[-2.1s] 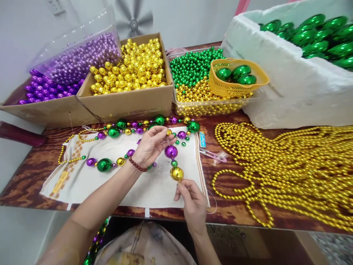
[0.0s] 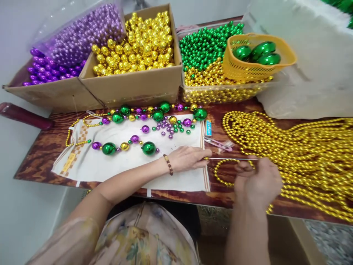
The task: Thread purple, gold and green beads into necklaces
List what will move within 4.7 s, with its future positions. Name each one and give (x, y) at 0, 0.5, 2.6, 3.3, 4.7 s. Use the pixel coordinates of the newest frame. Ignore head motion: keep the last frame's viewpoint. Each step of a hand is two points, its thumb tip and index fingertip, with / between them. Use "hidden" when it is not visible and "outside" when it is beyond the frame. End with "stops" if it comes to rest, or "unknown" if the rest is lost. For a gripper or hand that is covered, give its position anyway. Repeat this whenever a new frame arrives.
long needle with thread: (234, 159) (218, 158) (263, 185) (196, 159) (182, 158)
large purple bead: (191, 150) (195, 155) (179, 154) stops
small gold bead: (206, 158) (202, 155) (188, 158) stops
jumbo green bead: hidden hidden hidden (195, 126) (173, 127)
left hand: (209, 163)/(209, 164) (203, 161)/(204, 160) (298, 51)/(270, 53) (200, 131)/(198, 114) (171, 125)/(171, 118)
right hand: (258, 157)/(258, 161) (241, 151)/(245, 152) (309, 202)/(290, 197) (206, 176)/(201, 172) (186, 174)/(180, 171)

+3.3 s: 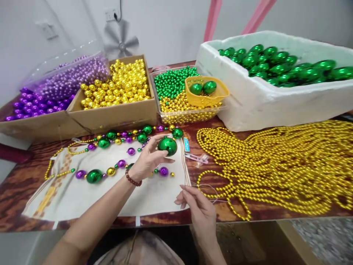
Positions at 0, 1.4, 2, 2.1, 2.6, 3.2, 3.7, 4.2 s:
long needle with thread: (176, 175) (165, 176) (169, 181) (174, 186) (178, 167) (167, 174) stops
jumbo green bead: (167, 146) (154, 149) (164, 168) (172, 175) (180, 178) (173, 183) stops
left hand: (171, 151)/(169, 137) (149, 148)/(150, 141) (164, 171)/(164, 157) (172, 180)/(171, 163) (148, 153)/(152, 153) (155, 149)/(158, 147) (154, 147)/(156, 149) (156, 148)/(153, 149)
right hand: (186, 191)/(181, 188) (170, 192)/(164, 189) (170, 187)/(167, 183) (173, 188)/(172, 189) (181, 188)/(181, 193) (179, 194)/(178, 202) stops

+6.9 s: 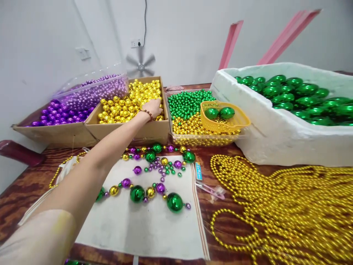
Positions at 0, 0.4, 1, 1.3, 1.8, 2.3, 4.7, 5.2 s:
long needle with thread: hidden (232, 234) (187, 206) (186, 208) (187, 205) (185, 203) hidden hidden
large gold bead: hidden (162, 101) (175, 172) (175, 172) (181, 182) (179, 181) hidden hidden
left hand: (160, 108)/(160, 105) (164, 104)/(165, 99) (172, 164)/(176, 169) (170, 164)/(176, 169) (179, 176)/(184, 171) (176, 175)/(183, 171) (70, 108)/(74, 109) (75, 120)/(75, 117)

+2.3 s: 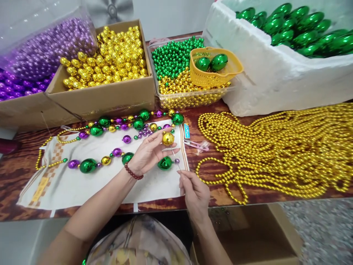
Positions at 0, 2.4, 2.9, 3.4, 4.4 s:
long needle with thread: (176, 158) hidden hidden (184, 145) (176, 156)
large gold bead: (168, 138) hidden hidden (185, 148) (181, 164)
small green bead: hidden hidden hidden (184, 140) (174, 154)
large purple bead: hidden hidden hidden (44, 77) (162, 128)
left hand: (165, 133)/(172, 129) (18, 74)/(27, 76) (41, 96)/(39, 92) (48, 75)/(47, 68) (160, 121)/(161, 125)

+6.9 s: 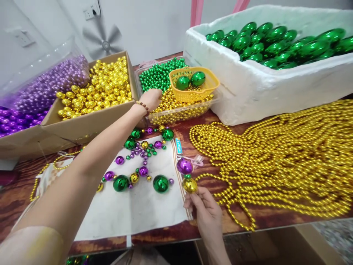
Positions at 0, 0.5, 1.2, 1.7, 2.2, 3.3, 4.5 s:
long needle with thread: (188, 175) (180, 167) (176, 169) (176, 169) (176, 170) (169, 167) (219, 150)
large gold bead: (190, 185) (186, 180) (183, 182) (183, 182) (183, 182) (174, 175) (162, 170)
small green bead: (188, 177) (180, 168) (177, 170) (176, 171) (176, 171) (170, 165) hidden
large purple bead: (185, 166) (175, 158) (172, 160) (172, 160) (172, 160) (165, 156) (176, 163)
small gold bead: hidden (164, 138) (160, 141) (161, 142) (161, 143) (162, 146) hidden
left hand: (159, 103)/(162, 103) (163, 134)/(166, 132) (160, 140)/(160, 137) (163, 141)/(162, 139) (163, 143)/(162, 140) (163, 142)/(166, 142) (192, 160)/(191, 164)
right hand: (192, 191)/(188, 195) (189, 188)/(189, 194) (186, 191)/(185, 196) (185, 191)/(185, 195) (185, 190)/(184, 196) (175, 183)/(176, 186) (221, 145)/(222, 148)

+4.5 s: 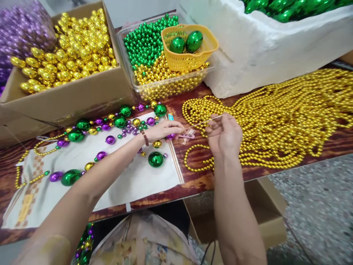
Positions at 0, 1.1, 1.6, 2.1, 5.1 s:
long needle with thread: (212, 119) hidden hidden (267, 117) (152, 171)
large gold bead: (157, 144) (166, 149) (182, 155) (163, 146) (163, 146)
small green bead: hidden hidden (190, 153) hidden (154, 145)
large purple bead: (171, 135) hidden (195, 146) hidden (148, 147)
small gold bead: hidden hidden hidden (154, 136) (140, 150)
left hand: (187, 130)/(185, 135) (187, 136)/(191, 138) (203, 134)/(205, 137) (156, 138)/(159, 139) (64, 72)/(66, 68)

